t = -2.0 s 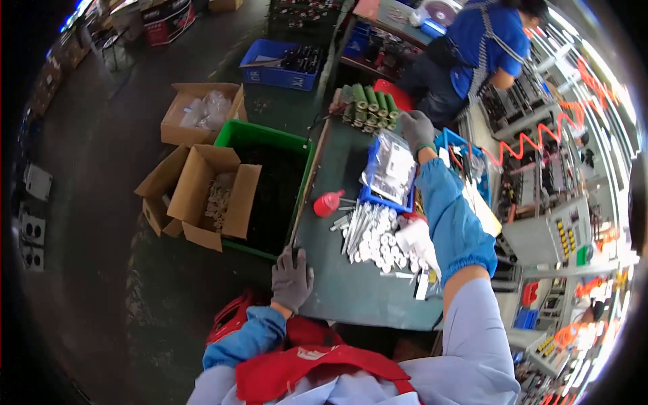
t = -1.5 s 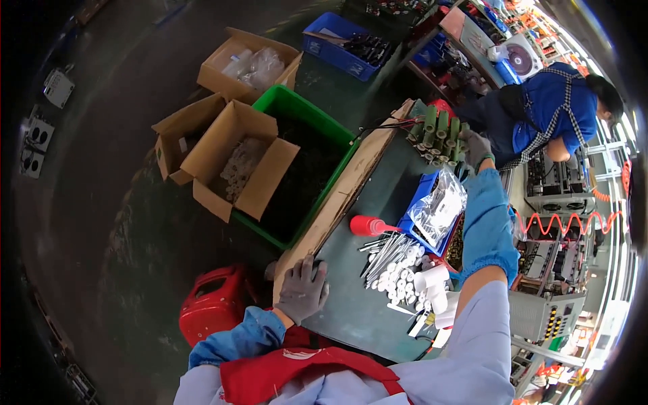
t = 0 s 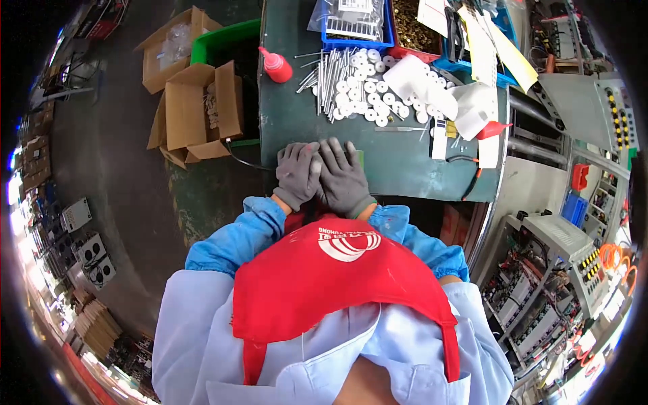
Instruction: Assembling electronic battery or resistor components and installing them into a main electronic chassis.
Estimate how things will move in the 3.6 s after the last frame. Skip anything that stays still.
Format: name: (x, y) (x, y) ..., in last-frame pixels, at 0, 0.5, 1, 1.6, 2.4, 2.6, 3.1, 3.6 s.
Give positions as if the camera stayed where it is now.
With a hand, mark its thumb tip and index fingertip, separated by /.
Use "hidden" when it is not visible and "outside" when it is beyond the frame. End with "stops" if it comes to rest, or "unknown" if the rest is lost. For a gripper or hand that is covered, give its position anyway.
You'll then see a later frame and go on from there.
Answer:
green four-tube resistor assembly with wires: (342, 160) (341, 163) (324, 163) (330, 161) (344, 178) stops
clear plastic bottle: (417, 84) (417, 84) (417, 84) (417, 84) (417, 84) (417, 84) (417, 84) (441, 90)
left hand: (319, 162)/(316, 146) (322, 159)/(319, 142) (315, 157)/(307, 149) (322, 159)/(315, 149) (318, 91)/(307, 82) (316, 88)/(308, 81) (327, 96)/(329, 92) (373, 83)/(371, 83)
right hand: (315, 180)/(317, 151) (317, 180)/(318, 151) (331, 170)/(355, 141) (333, 170)/(354, 141) (361, 112)/(371, 110) (381, 121)/(385, 116) (388, 115)/(388, 102) (439, 120)/(460, 111)

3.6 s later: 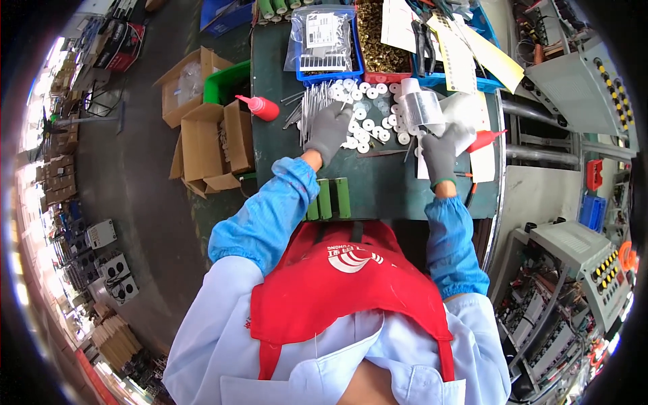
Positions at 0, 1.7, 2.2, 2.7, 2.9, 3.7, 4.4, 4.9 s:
thin metal rod: (342, 107) (346, 150) (312, 164) (296, 188) (304, 196) (322, 203) (296, 203) (297, 227)
white ceramic washer: hidden (350, 164) (349, 156) (339, 155) (339, 157) (344, 166) (341, 173) (292, 250)
left hand: (349, 111)/(349, 111) (351, 173)/(341, 170) (322, 156)/(332, 147) (321, 176)/(325, 161) (323, 185)/(325, 168) (334, 190)/(339, 177) (323, 199)/(326, 172) (292, 258)/(301, 245)
right hand: (424, 137)/(448, 125) (358, 165)/(348, 153) (356, 158)/(348, 148) (347, 157)/(339, 145) (348, 160)/(341, 145) (344, 166)/(342, 154) (341, 170)/(329, 172) (317, 190)/(320, 195)

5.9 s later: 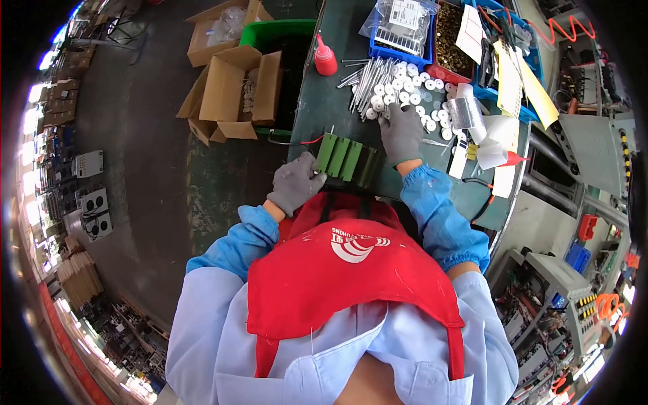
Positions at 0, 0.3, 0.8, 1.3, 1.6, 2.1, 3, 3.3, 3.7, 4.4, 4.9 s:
thin metal rod: hidden hidden (339, 80) (336, 100) (349, 103) (350, 121) (362, 120) (396, 117) (382, 123) (392, 113) (386, 132)
left hand: (322, 173)/(313, 168) (345, 100)/(342, 95) (332, 97)/(325, 91) (333, 124)/(330, 122) (347, 127)/(344, 124) (350, 136)/(345, 135) (364, 137)/(357, 136) (393, 141)/(387, 138) (379, 145)/(374, 143) (390, 121)/(391, 124) (376, 152)/(378, 148)
right hand: (382, 118)/(393, 111) (385, 133)/(392, 130) (419, 122)/(423, 119) (424, 98)/(428, 95) (424, 100)/(428, 94) (421, 96)/(420, 88) (427, 104)/(432, 99) (414, 91)/(419, 88) (413, 96)/(416, 94) (413, 126)/(406, 116) (419, 126)/(410, 118)

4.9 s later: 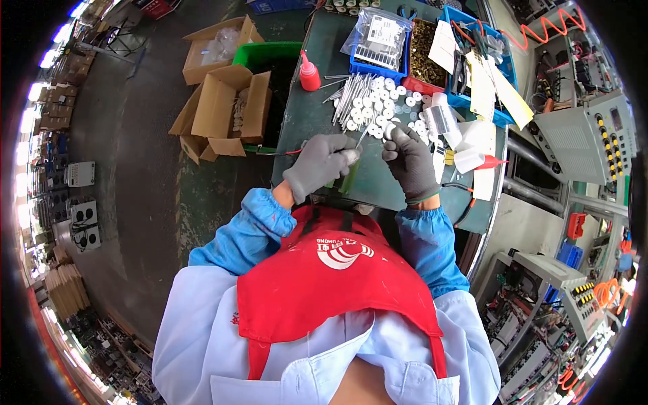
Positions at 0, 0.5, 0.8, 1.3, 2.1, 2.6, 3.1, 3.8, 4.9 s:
thin metal rod: (363, 135) (365, 144) (363, 147) (361, 146) (357, 155) (327, 200) (309, 197) (329, 141) (329, 141)
white ceramic washer: (390, 131) (390, 130) (388, 130) (386, 129) (343, 164) (320, 231) hidden hidden hidden
white ceramic washer: hidden hidden hidden hidden hidden hidden hidden (372, 134) (382, 162)
left hand: (355, 155)/(358, 153) (345, 166)/(346, 158) (342, 167)/(345, 160) (342, 165)/(342, 159) (331, 184)/(334, 188) (317, 234)/(319, 224) (305, 225)/(307, 220) (330, 173)/(322, 169) (360, 143)/(357, 137)
right hand: (395, 131)/(387, 125) (398, 128)/(383, 126) (395, 129)/(376, 124) (395, 127)/(375, 124) (353, 156)/(344, 156) (326, 197)/(324, 209) (311, 192)/(309, 205) (371, 136)/(378, 131) (382, 162)/(386, 159)

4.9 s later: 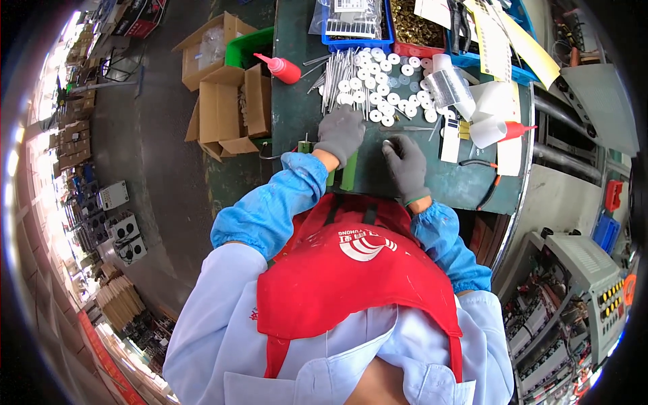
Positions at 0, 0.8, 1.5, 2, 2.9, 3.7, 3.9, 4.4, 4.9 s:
white ceramic washer: (387, 145) (396, 152) (413, 133) (404, 131) (385, 141) (383, 128) (381, 124) (374, 124) (333, 202)
thin metal rod: hidden hidden hidden hidden hidden (342, 136) (340, 137) (346, 144) (351, 185)
left hand: (361, 127)/(357, 119) (391, 86)/(388, 76) (386, 96)/(380, 94) (395, 129)/(397, 130) (329, 70)/(321, 58) (294, 150)/(295, 143) (295, 159)/(296, 151) (320, 171)/(319, 158) (336, 215)/(336, 199)
right hand: (387, 146)/(391, 140) (397, 153)/(400, 150) (411, 135)/(410, 133) (408, 133)/(404, 127) (389, 140)/(386, 139) (389, 129)/(372, 123) (385, 131)/(371, 122) (387, 126)/(365, 119) (344, 183)/(338, 194)

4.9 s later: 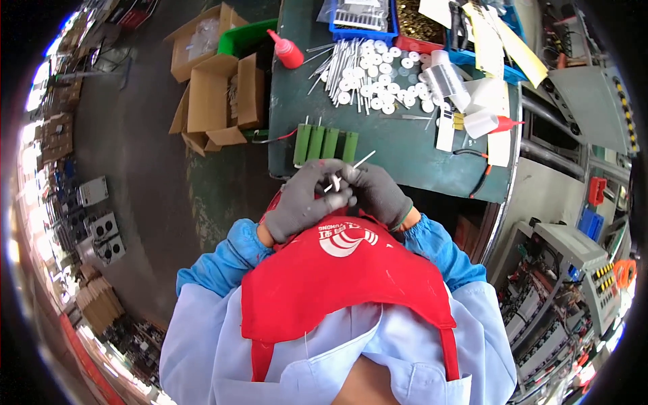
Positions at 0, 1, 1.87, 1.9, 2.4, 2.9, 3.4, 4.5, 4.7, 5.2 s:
thin metal rod: (354, 166) (332, 124) (332, 124) (332, 124) (332, 124) hidden hidden hidden hidden hidden
thin metal rod: hidden hidden hidden hidden hidden (355, 108) (360, 83) (371, 48) (349, 55) (364, 76)
left hand: (340, 194)/(340, 179) (327, 181)/(326, 176) (332, 173)/(333, 155) (333, 171)/(334, 154) (382, 120)/(386, 123) (356, 100)/(360, 98) (371, 91)/(367, 90) (379, 66)/(371, 64) (362, 67)/(356, 66) (378, 87)/(373, 90)
right hand: (347, 164)/(340, 175) (347, 165)/(360, 171) (402, 114)/(408, 114) (405, 112)/(411, 112) (388, 141)/(393, 139) (403, 76)/(409, 75) (405, 81)/(407, 79) (399, 93)/(402, 87) (393, 89)/(394, 83) (387, 92)/(383, 89)

